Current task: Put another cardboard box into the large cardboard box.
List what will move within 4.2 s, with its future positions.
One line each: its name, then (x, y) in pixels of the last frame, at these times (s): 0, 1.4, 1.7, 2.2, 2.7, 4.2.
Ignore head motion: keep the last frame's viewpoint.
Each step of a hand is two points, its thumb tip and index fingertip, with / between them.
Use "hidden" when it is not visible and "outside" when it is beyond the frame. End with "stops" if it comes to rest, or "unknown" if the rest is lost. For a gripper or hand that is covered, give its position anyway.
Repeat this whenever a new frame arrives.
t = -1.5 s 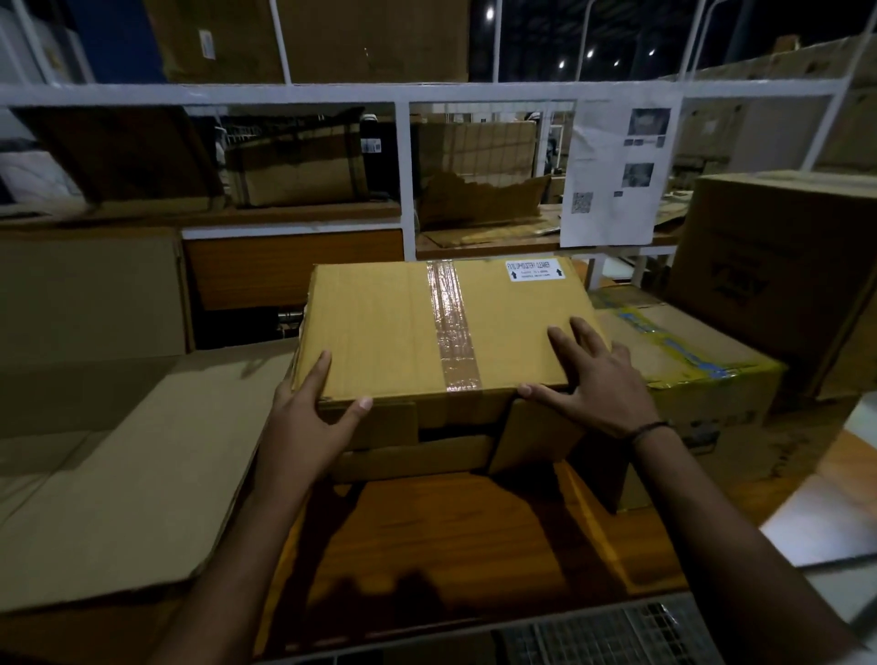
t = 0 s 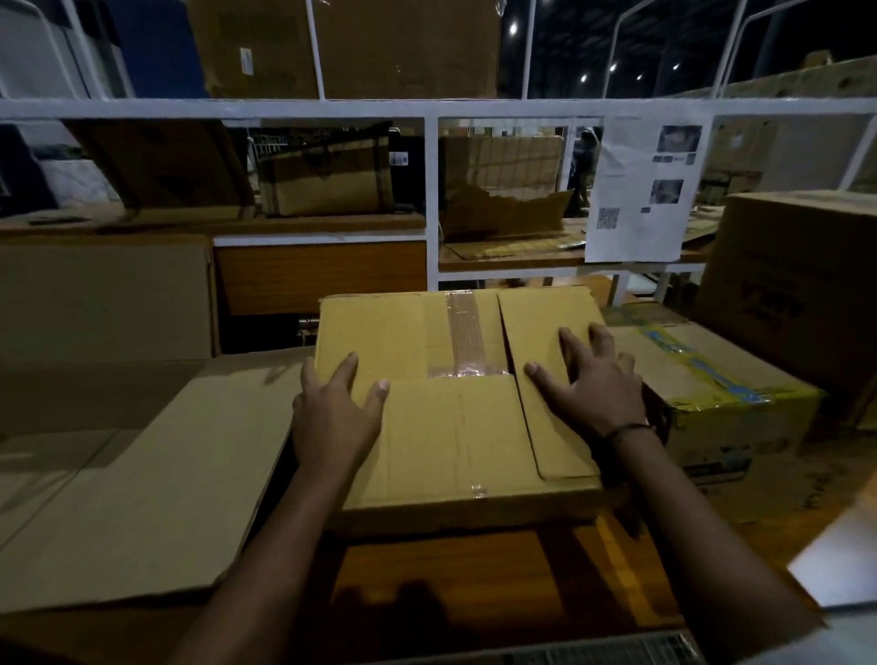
yellow cardboard box: (463, 411) (450, 454) (458, 451) (458, 448) (458, 446) (457, 425)
left hand: (384, 380)/(349, 353) (452, 387)/(438, 364) (452, 387)/(438, 365) (449, 385)/(437, 363) (446, 382)/(435, 361) (409, 473)/(413, 417)
right hand: (532, 368)/(565, 332) (514, 355)/(521, 335) (574, 327)/(593, 296) (597, 368)/(613, 364) (462, 391)/(478, 389) (454, 492)/(441, 426)

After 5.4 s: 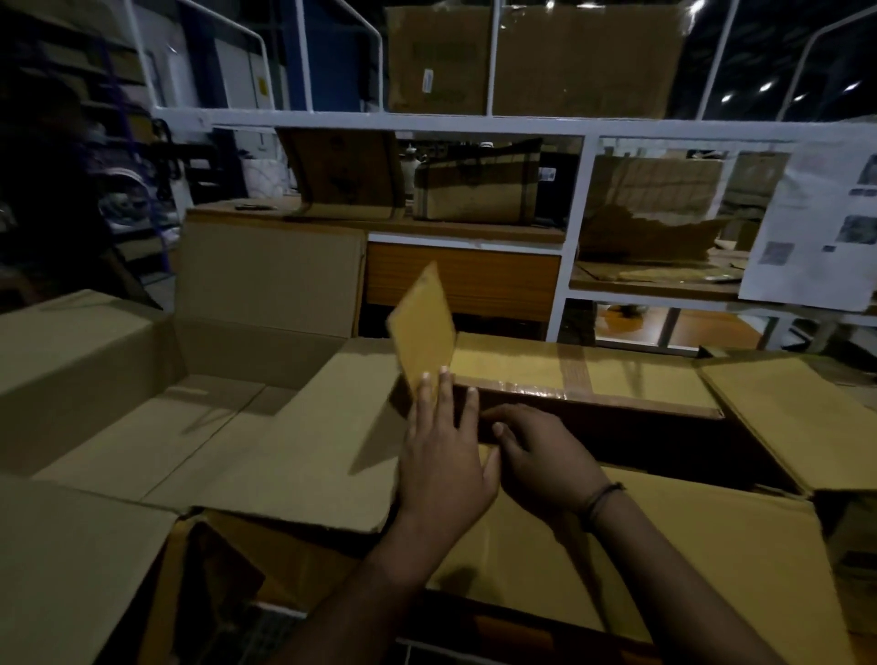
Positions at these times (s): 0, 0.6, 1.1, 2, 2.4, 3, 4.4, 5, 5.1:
yellow cardboard box: (603, 473) (617, 481) (618, 492) (557, 450) (553, 459) (561, 473) (577, 486) stops
left hand: (500, 441)/(472, 381) (499, 450)/(439, 435) (514, 436)/(486, 406) (474, 313)/(485, 286) (469, 367)/(478, 330) (478, 378)/(481, 337) (486, 416)/(453, 425) (481, 414)/(452, 426) (482, 403)/(459, 422)
right hand: (492, 426)/(481, 411) (527, 467)/(531, 471) (526, 475)/(540, 492) (596, 334)/(595, 308) (573, 375)/(573, 334) (572, 394)/(574, 346) (630, 428)/(657, 437) (638, 427)/(666, 437) (582, 452)/(593, 464)

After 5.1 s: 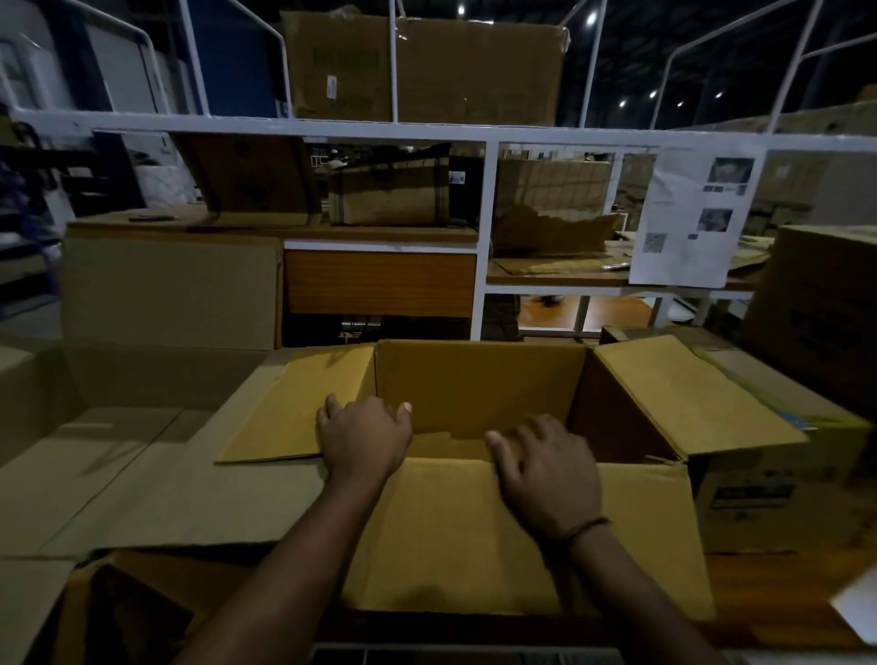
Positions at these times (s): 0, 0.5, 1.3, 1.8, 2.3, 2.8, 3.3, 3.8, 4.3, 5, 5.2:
yellow cardboard box: (496, 469) (496, 453) (492, 443) (493, 447) (508, 457) (492, 444) (498, 444) (497, 442) (500, 433) (539, 318) (536, 299)
left hand: (405, 400)/(385, 422) (416, 416)/(407, 451) (423, 400)/(414, 436) (464, 398)/(450, 410) (447, 329)/(436, 317) (442, 445)/(413, 396) (438, 474)/(400, 426) (431, 486)/(403, 408) (435, 481)/(406, 396) (454, 353)/(426, 252) (449, 327)/(421, 222)
right hand: (497, 434)/(511, 444) (478, 445)/(498, 457) (493, 480)/(500, 427) (476, 573)/(464, 469) (511, 381)/(507, 341) (500, 424)/(506, 397) (562, 458)/(593, 422) (574, 477)/(613, 417) (575, 465)/(608, 409) (624, 342)/(674, 280) (623, 319)/(678, 251)

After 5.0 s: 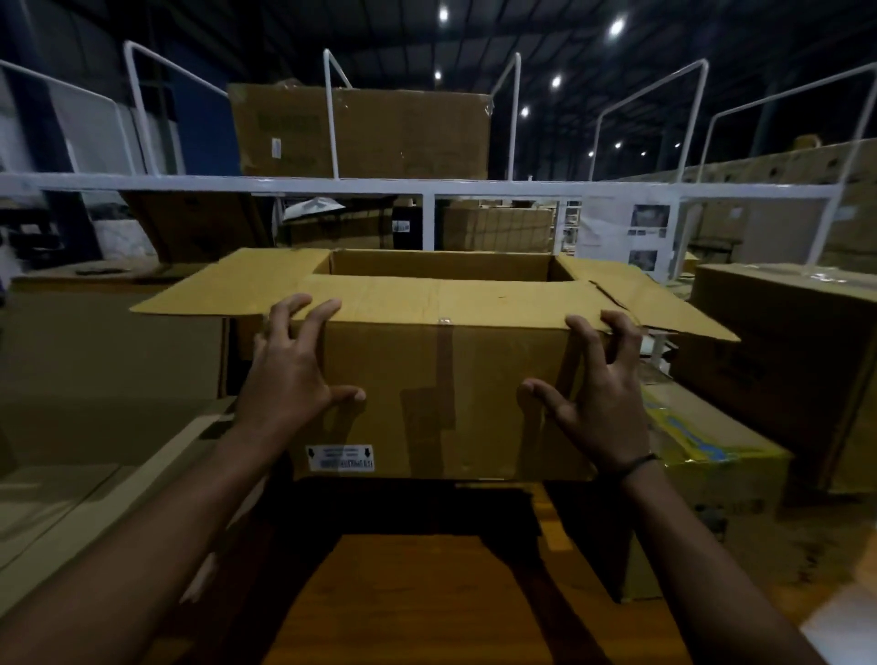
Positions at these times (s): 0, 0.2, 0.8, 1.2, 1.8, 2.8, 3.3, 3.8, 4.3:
yellow cardboard box: (445, 359) (439, 342) (258, 310) (41, 346) outside outside outside outside outside
left hand: (365, 397)/(334, 299) (357, 371)/(325, 272) (159, 344)/(115, 216) outside outside outside outside outside outside
right hand: (529, 380)/(570, 320) (524, 358)/(569, 293) (362, 340)/(419, 267) (152, 370)/(213, 297) outside/(32, 323) outside outside outside outside

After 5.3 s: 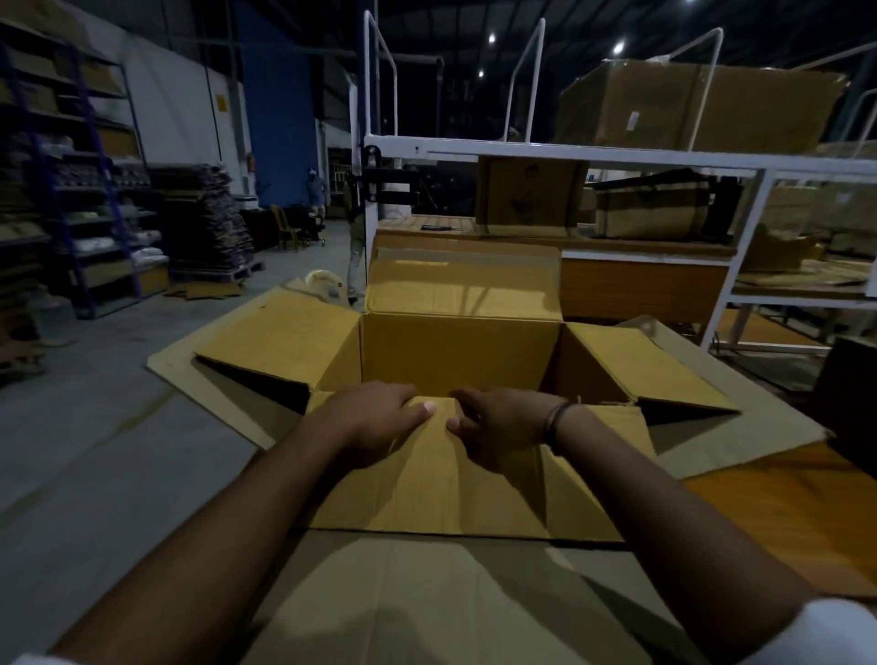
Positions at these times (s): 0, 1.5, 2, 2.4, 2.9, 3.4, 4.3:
left hand: (435, 403)/(422, 408) (395, 354)/(369, 348) (392, 355)/(345, 369) (435, 329)/(409, 324) (451, 354)/(443, 316) stops
right hand: (447, 422)/(452, 410) (499, 358)/(513, 365) (537, 377)/(573, 361) (498, 345)/(517, 328) (464, 358)/(479, 325) (461, 354)/(479, 327) (473, 342)/(479, 323)

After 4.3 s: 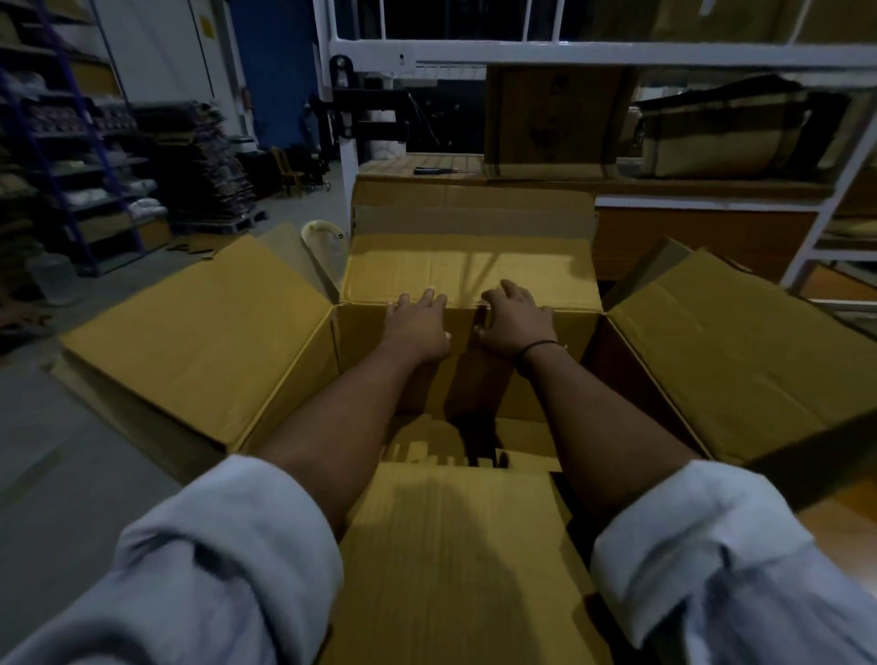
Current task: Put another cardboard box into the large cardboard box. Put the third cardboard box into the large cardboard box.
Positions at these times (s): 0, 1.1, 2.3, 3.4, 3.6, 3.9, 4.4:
yellow cardboard box: (469, 418) (467, 409) (772, 281) stops
left hand: (447, 335)/(441, 297) (446, 387)/(428, 423) outside outside outside outside outside
right hand: (476, 328)/(485, 300) (473, 433)/(504, 484) outside outside outside outside outside

